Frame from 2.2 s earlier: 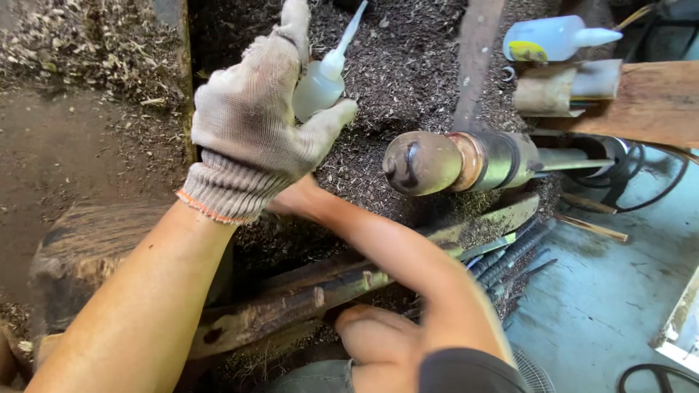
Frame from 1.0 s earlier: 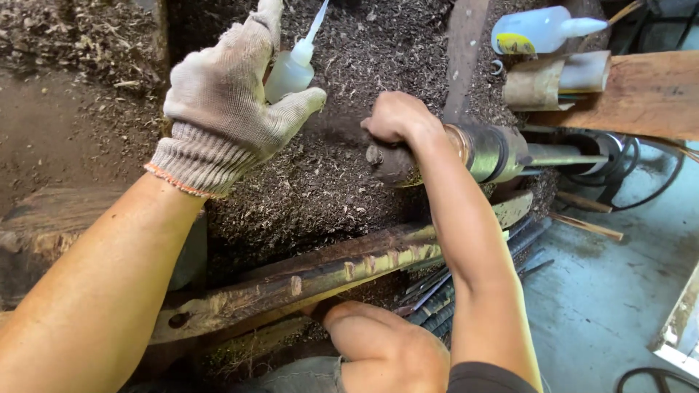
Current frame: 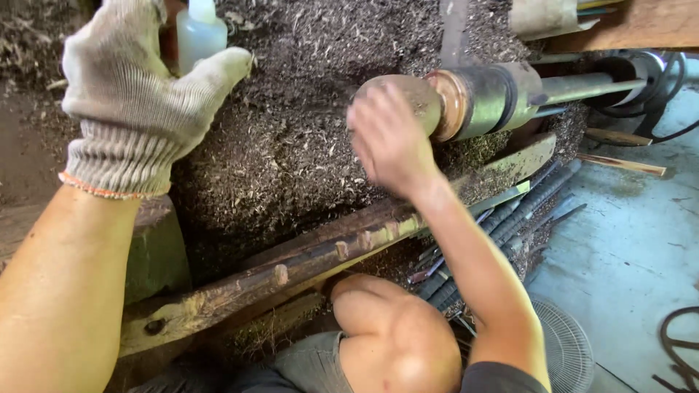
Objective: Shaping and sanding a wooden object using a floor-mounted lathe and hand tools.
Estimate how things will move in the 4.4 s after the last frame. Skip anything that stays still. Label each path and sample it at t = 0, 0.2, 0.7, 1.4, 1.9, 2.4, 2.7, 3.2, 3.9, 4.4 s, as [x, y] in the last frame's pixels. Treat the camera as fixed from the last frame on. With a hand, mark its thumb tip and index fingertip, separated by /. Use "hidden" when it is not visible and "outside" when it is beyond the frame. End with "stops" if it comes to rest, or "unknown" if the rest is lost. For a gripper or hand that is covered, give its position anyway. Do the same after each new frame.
small translucent glue bottle: [202, 35] [211, 42] [204, 48] [230, 45] [280, 77] [470, 177] [476, 174] [474, 170] [473, 167] [472, 174]
egg-shaped wooden workpiece: [402, 107] [402, 107] [402, 107] [402, 107] [402, 107] [415, 108] [424, 109] [386, 113] [398, 107] [405, 117]
cylindrical metal lathe chuck: [485, 100] [485, 100] [485, 100] [485, 100] [476, 115] [469, 109] [465, 105] [443, 110] [432, 108] [454, 125]
small brown sandpaper piece: [169, 38] [183, 42] [173, 49] [202, 24] [213, 68] [365, 185] [368, 191] [368, 191] [369, 187] hidden
left hand: [232, 52]/[192, 11] [241, 60]/[191, 12] [235, 64]/outside [247, 68]/[204, 2] [259, 105]/[227, 43] [381, 211]/[359, 155] [389, 212]/[359, 156] [390, 217]/[358, 160] [389, 217]/[364, 158] [410, 198]/[429, 149]
right hand: [355, 137]/[354, 119] [367, 206]/[375, 164] [364, 120]/[358, 105] [371, 119]/[365, 106] [453, 92]/[460, 80] unknown

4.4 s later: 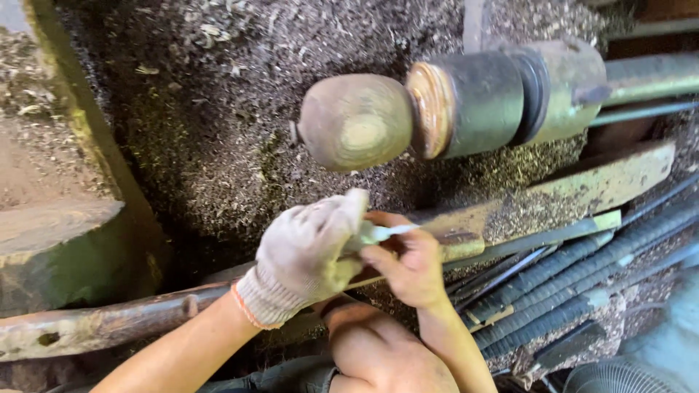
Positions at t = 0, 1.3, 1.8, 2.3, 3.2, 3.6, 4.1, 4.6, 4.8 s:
small translucent glue bottle: [366, 235] outside outside hidden hidden hidden hidden hidden hidden
long notched tool rest bar: [218, 299] [218, 299] [218, 299] [218, 299] [252, 273] [218, 270] [274, 269] [251, 271] [239, 266]
turning chisel with black wrapped handle: hidden hidden hidden hidden outside outside outside [341, 384] [348, 377]
small brown sandpaper piece: hidden [302, 93] [303, 109] [304, 131] hidden hidden hidden hidden hidden
left hand: [353, 241]/[351, 185] [305, 55]/[321, 62] [296, 60]/[303, 66] [342, 188]/[318, 108] [212, 291]/[251, 258] [280, 288]/[311, 259] [359, 275]/[392, 263] [353, 280]/[368, 255] [359, 276]/[372, 253]
right hand: [359, 252]/[364, 220] [480, 310]/[561, 307] unknown

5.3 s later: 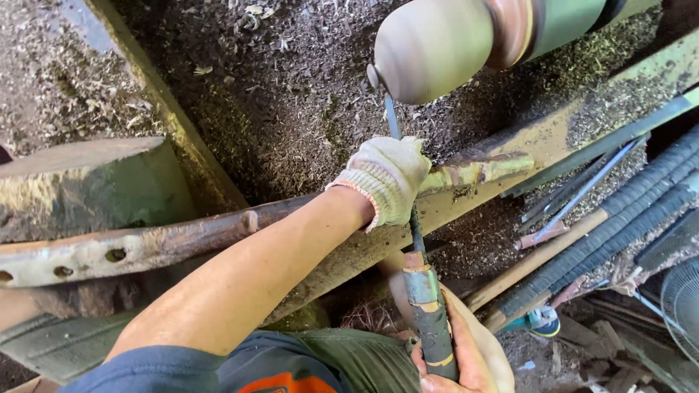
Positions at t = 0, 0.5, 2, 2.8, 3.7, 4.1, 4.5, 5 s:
long notched tool rest bar: [253, 222] [250, 216] [311, 213] [284, 221] [284, 221] [283, 220] [279, 222] [279, 215]
turning chisel with black wrapped handle: [422, 286] [427, 281] [399, 288] [465, 284] [457, 284] [448, 286] [439, 285] [459, 282]
left hand: [403, 192]/[409, 172] [403, 202]/[399, 180] [408, 202]/[416, 173] [433, 196]/[430, 178] [438, 210]/[437, 184] [435, 214]/[439, 188] [431, 212]/[440, 184] [438, 214]/[434, 184]
right hand: [421, 377]/[435, 285] [432, 366]/[434, 274] [363, 388]/[416, 310] [479, 384]/[489, 294] [464, 379]/[478, 298] [447, 373]/[471, 301] [437, 371]/[464, 301] [471, 376]/[483, 293]

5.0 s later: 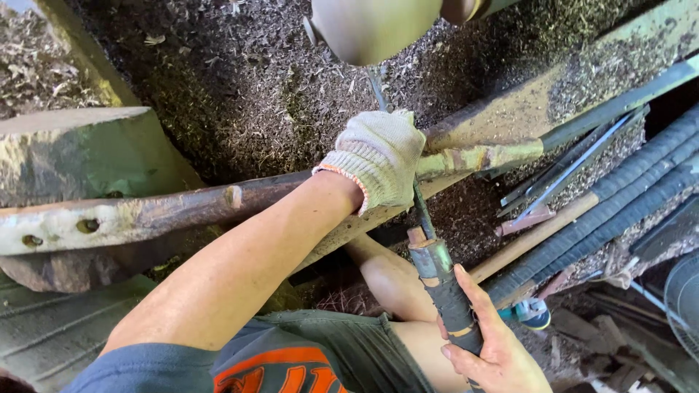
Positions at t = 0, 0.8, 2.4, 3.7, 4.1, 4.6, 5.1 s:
long notched tool rest bar: [233, 198] [237, 201] [164, 191] [277, 161] stops
turning chisel with black wrapped handle: [430, 260] [420, 260] hidden [490, 192] [486, 197] [477, 206] [462, 214]
left hand: [405, 188]/[400, 156] [403, 187]/[406, 159] [315, 147]/[279, 42] [427, 130]/[414, 106] [428, 130]/[412, 106] [428, 126]/[418, 107] [422, 130]/[420, 114]
right hand: [445, 357]/[458, 271] [423, 350]/[446, 272] unknown

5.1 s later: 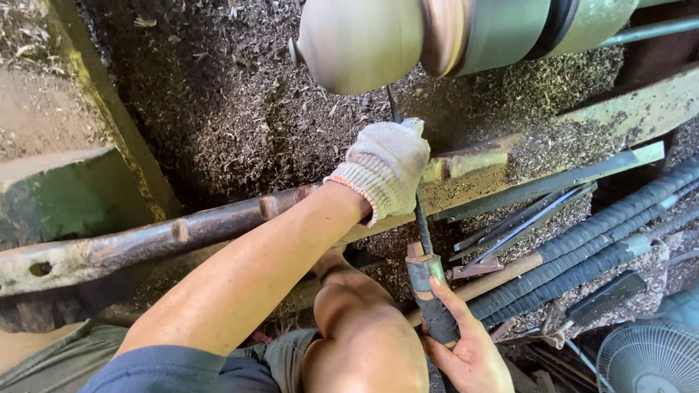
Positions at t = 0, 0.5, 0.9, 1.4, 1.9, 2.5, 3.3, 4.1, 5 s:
turning chisel with black wrapped handle: [425, 273] [415, 271] [447, 260] [469, 248] [461, 252] [434, 260] [487, 255] [496, 251] [470, 262]
left hand: [400, 185]/[400, 169] [401, 180]/[404, 162] [411, 175]/[406, 159] [420, 178]/[408, 157] [422, 179]/[412, 161] [414, 180]/[412, 165] [450, 164]/[436, 145] [444, 178]/[435, 159] [440, 180]/[435, 151]
right hand: [424, 344]/[433, 283] [408, 340]/[424, 280] [457, 332]/[458, 268] [489, 309]/[478, 253] [471, 314]/[468, 260] [427, 317]/[437, 267] [505, 328]/[499, 249] [517, 316]/[506, 251] [476, 323]/[482, 263]

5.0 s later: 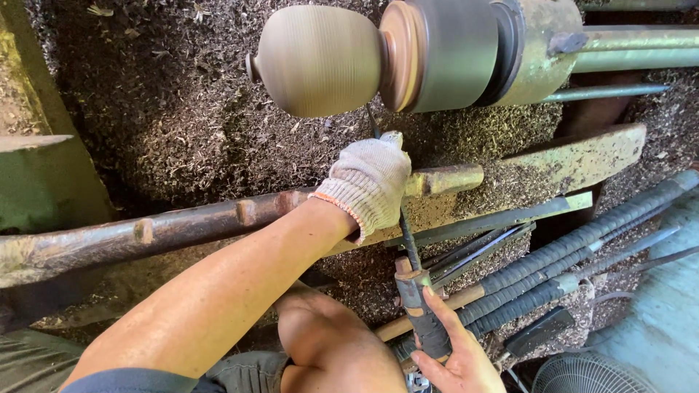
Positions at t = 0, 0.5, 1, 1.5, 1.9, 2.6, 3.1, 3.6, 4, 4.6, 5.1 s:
egg-shaped wooden workpiece: [319, 61] [319, 61] [319, 61] [319, 61] [319, 61] [319, 61] [319, 61] [319, 61] [319, 61] [319, 61] [369, 14]
turning chisel with black wrapped handle: [413, 289] [425, 286] [446, 276] [436, 281] [420, 280] [413, 286] [416, 293] [414, 294] [414, 295] [412, 292] outside
left hand: [386, 203]/[383, 173] [387, 199]/[385, 179] [396, 200]/[384, 179] [394, 201]/[384, 182] [390, 201]/[382, 183] [386, 202]/[393, 178] [392, 201]/[403, 176] [394, 196]/[405, 173] [394, 195]/[404, 173] [396, 200]/[411, 177] [402, 71]/[412, 2]
right hand: [417, 356]/[427, 292] [434, 351]/[438, 286] [465, 342]/[460, 275] [448, 345]/[448, 283] [425, 343]/[427, 286] [413, 359]/[419, 296] [419, 369]/[425, 303] [416, 370]/[424, 307] [413, 370]/[423, 308] [405, 365]/[417, 305] outside/[443, 390]

